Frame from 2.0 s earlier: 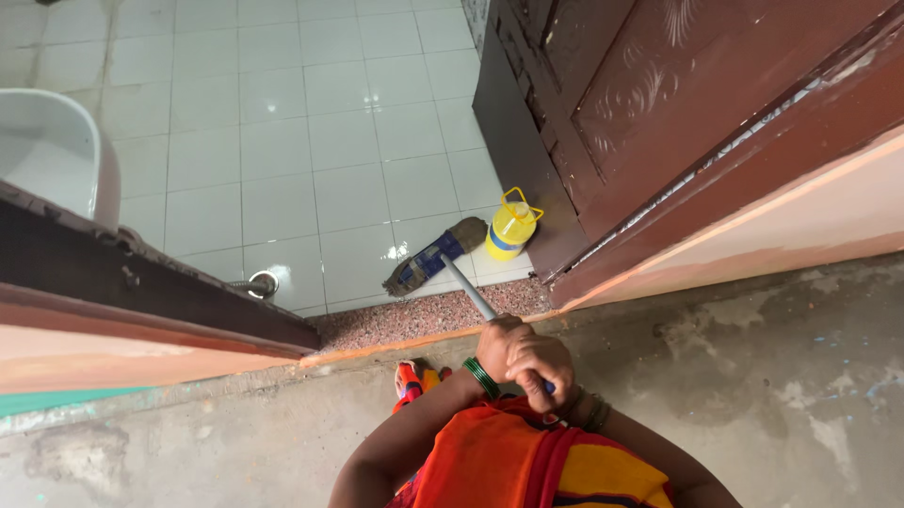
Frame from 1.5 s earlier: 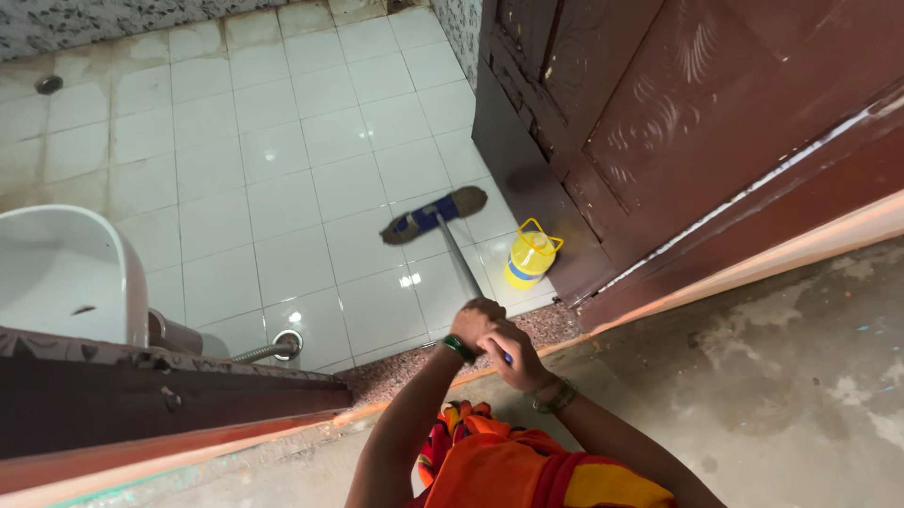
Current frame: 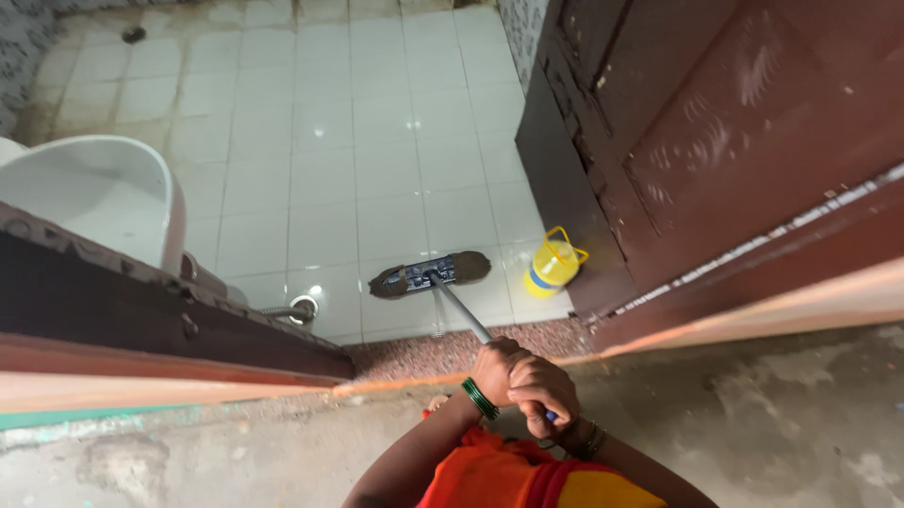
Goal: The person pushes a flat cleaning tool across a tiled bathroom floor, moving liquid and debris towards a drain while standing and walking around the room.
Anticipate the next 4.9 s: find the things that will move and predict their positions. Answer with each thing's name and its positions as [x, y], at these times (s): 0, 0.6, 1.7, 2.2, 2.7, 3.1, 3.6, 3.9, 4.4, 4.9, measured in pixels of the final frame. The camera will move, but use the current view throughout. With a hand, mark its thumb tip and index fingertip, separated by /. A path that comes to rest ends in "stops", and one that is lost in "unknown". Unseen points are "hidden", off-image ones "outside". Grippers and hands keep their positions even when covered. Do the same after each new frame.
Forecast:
blue flat mop with grey handle: [431, 274] [368, 155] [429, 224] [402, 137] [409, 86] [448, 136] [449, 173] [441, 120] [424, 64] [424, 148]
left hand: [538, 380]/[531, 363] [433, 283]/[433, 284] [553, 320]/[532, 311] [477, 260]/[476, 254] [459, 170]/[453, 174] [507, 244]/[502, 243] [561, 298]/[563, 286] [527, 231]/[518, 222] [470, 174]/[471, 174] [518, 280]/[517, 272]
right hand: [522, 402]/[513, 391] [408, 309]/[411, 309] [532, 308]/[527, 315] [458, 276]/[466, 275] [428, 171]/[440, 180] [481, 229]/[482, 239] [559, 278]/[548, 285] [511, 206]/[505, 212] [447, 162]/[451, 164] [507, 276]/[508, 279]

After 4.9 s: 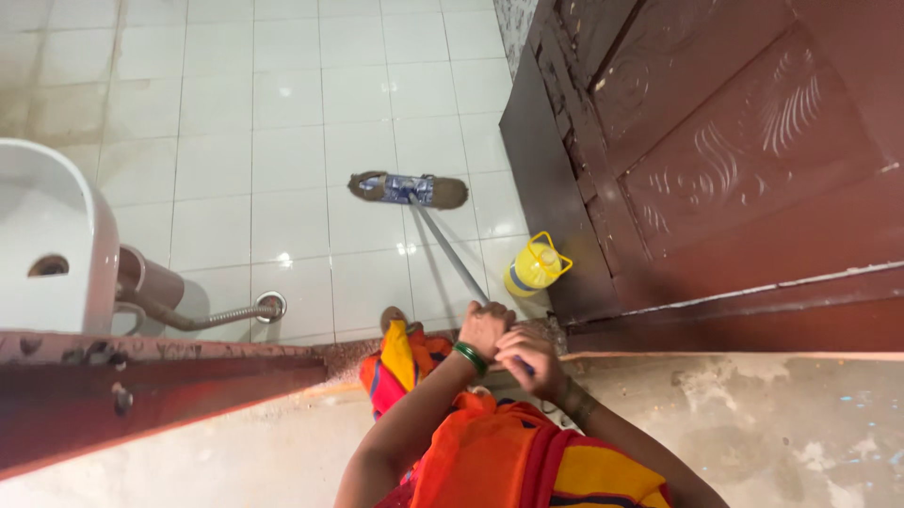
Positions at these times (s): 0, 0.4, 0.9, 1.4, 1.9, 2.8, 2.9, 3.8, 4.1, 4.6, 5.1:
blue flat mop with grey handle: [410, 190] [393, 271] [310, 148] [296, 119] [326, 254] [163, 188] [147, 183] [238, 334] [209, 293] [142, 192] [203, 231]
left hand: [511, 335]/[509, 325] [549, 399]/[550, 373] [429, 262]/[425, 254] [391, 230]/[391, 227] [488, 338]/[479, 334] [308, 256]/[305, 253] [291, 253]/[289, 254] [416, 355]/[400, 344] [368, 337]/[359, 335] [263, 260]/[260, 255] [354, 301]/[348, 297]
right hand: [504, 355]/[504, 356] [557, 412]/[545, 417] [406, 253]/[408, 262] [370, 246]/[375, 245] [478, 370]/[478, 375] [283, 272]/[289, 271] [269, 273]/[273, 271] [379, 375]/[386, 383] [323, 375]/[335, 374] [240, 295]/[248, 287] [322, 334]/[323, 332]

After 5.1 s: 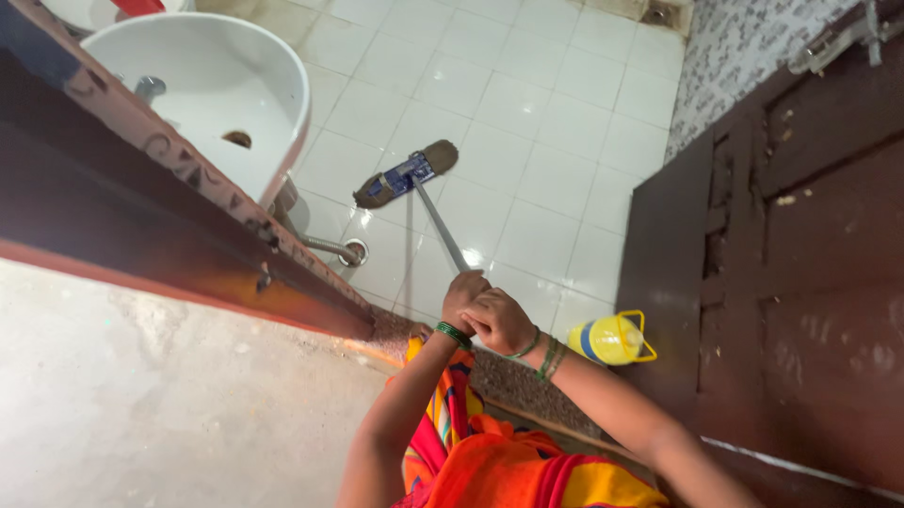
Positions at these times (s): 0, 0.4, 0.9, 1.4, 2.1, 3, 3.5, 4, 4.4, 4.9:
blue flat mop with grey handle: [408, 174] [500, 302] [533, 186] [534, 154] [599, 340] [646, 170] [655, 276] [648, 310] [676, 205] [655, 235]
left hand: [491, 298]/[487, 292] [578, 414]/[571, 401] [556, 322]/[545, 326] [551, 287]/[551, 285] outside/[637, 491] [629, 299]/[636, 293] [621, 425]/[628, 410] [636, 465]/[634, 455] [664, 347]/[669, 339] [620, 380]/[620, 375]
right hand: [467, 319]/[468, 318] [552, 434]/[547, 429] [524, 345]/[531, 350] [517, 300]/[530, 307] outside [610, 307]/[616, 311] [624, 440]/[624, 437] [620, 498]/[621, 498] [638, 354]/[639, 352] [624, 397]/[624, 398]

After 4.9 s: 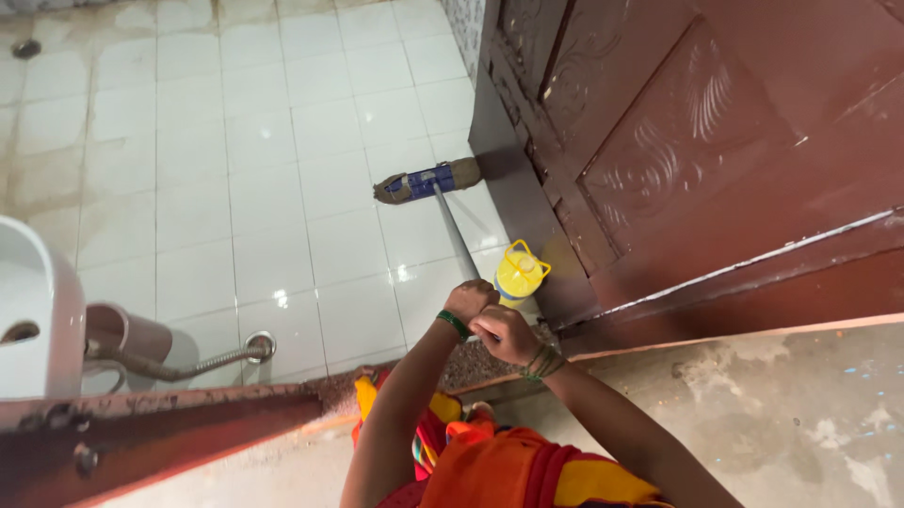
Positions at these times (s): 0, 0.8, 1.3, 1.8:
blue flat mop with grey handle: [431, 181] [362, 291] [294, 184] [289, 242]
left hand: [492, 308]/[490, 304] [522, 399]/[513, 375] [393, 297]/[395, 296] [424, 356]/[422, 354]
right hand: [473, 326]/[474, 327] [507, 414]/[499, 411] [370, 329]/[369, 324] [404, 405]/[403, 400]

